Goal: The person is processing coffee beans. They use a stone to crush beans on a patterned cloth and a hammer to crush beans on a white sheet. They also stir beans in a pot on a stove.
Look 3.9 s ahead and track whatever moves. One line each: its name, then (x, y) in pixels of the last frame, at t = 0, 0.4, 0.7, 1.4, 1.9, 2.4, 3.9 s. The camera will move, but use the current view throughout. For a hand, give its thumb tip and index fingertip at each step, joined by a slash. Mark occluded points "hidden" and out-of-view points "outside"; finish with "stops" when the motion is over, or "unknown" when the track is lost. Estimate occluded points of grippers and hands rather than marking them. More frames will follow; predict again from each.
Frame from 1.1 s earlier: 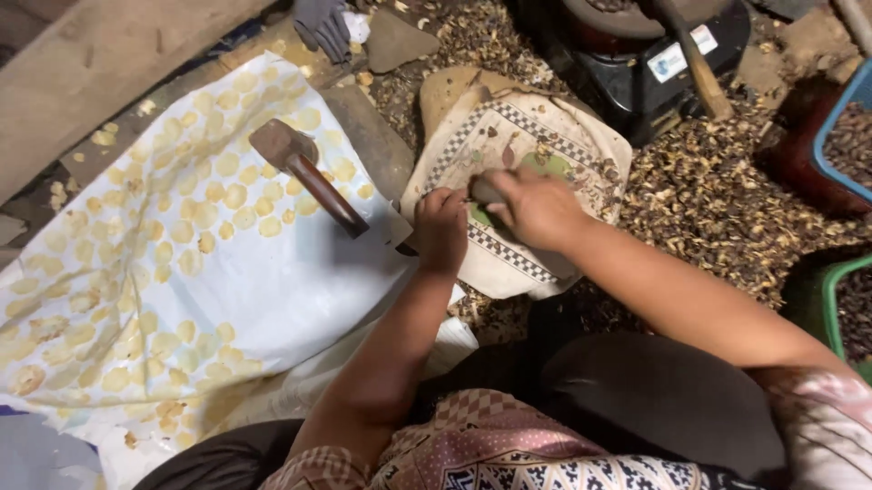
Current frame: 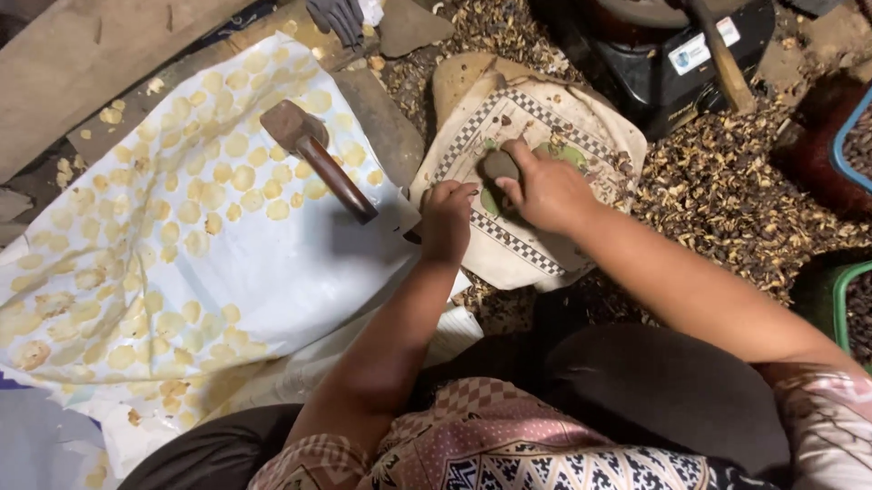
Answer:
rounded gray stone: (501, 166) (490, 182) (501, 166) (488, 182) (487, 174) (487, 172) (527, 139)
left hand: (470, 197)/(473, 188) (471, 193)/(470, 191) (486, 196)/(476, 182) (473, 191)/(469, 185) (500, 232)/(459, 180) (506, 234)/(464, 177) (447, 196)/(457, 190)
right hand: (502, 186)/(507, 152) (499, 202)/(486, 175) (504, 186)/(507, 154) (496, 206)/(492, 178) (491, 194)/(493, 168) (494, 195)/(494, 164) (504, 209)/(502, 206)

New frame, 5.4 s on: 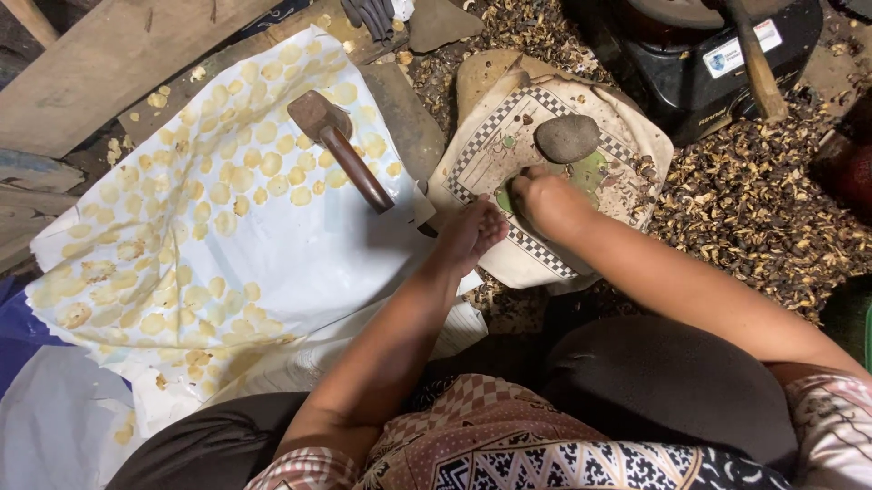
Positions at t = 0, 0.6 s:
left hand: (483, 195)/(494, 211) (484, 177)/(518, 179)

